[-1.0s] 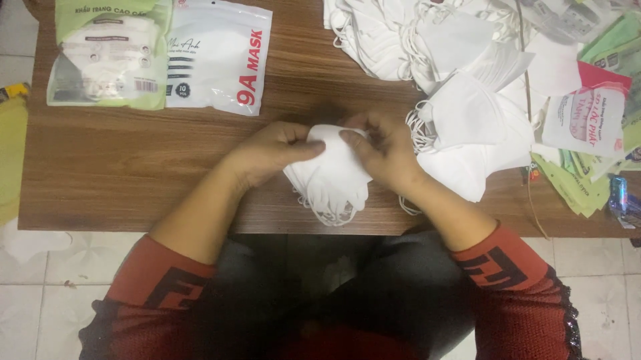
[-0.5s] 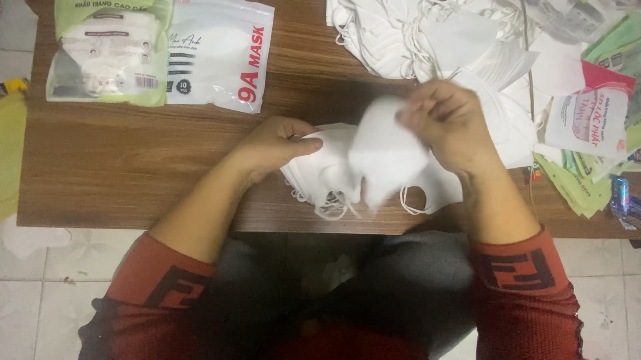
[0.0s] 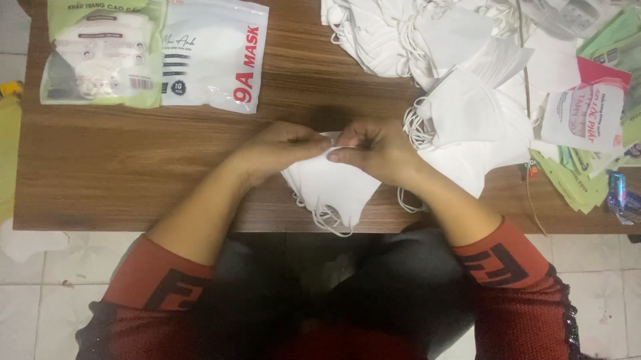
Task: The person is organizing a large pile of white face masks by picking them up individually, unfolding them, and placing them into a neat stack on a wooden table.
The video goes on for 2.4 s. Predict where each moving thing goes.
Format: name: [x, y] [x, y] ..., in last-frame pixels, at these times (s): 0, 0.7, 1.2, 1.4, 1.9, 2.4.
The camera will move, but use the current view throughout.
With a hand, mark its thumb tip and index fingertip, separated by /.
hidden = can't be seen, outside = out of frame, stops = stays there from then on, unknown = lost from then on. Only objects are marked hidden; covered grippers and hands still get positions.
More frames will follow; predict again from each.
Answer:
stack of white face masks: [322, 180] [330, 139] [343, 124] [344, 117] [340, 135] [336, 121]
white face mask: [339, 183] [338, 134] [348, 119] [349, 112] hidden hidden
white face mask: [462, 111] [430, 98] [433, 103] [440, 100] [400, 172] [379, 159]
left hand: [327, 145]/[325, 147] [322, 119]/[321, 111] [333, 99]/[336, 88] [326, 97]/[332, 86] [338, 124]/[348, 89] [348, 121]/[351, 97]
right hand: [334, 160]/[341, 151] [439, 103]/[452, 81] [456, 91]/[454, 83] [463, 84]/[462, 76] [392, 140]/[393, 128] [377, 123]/[375, 115]

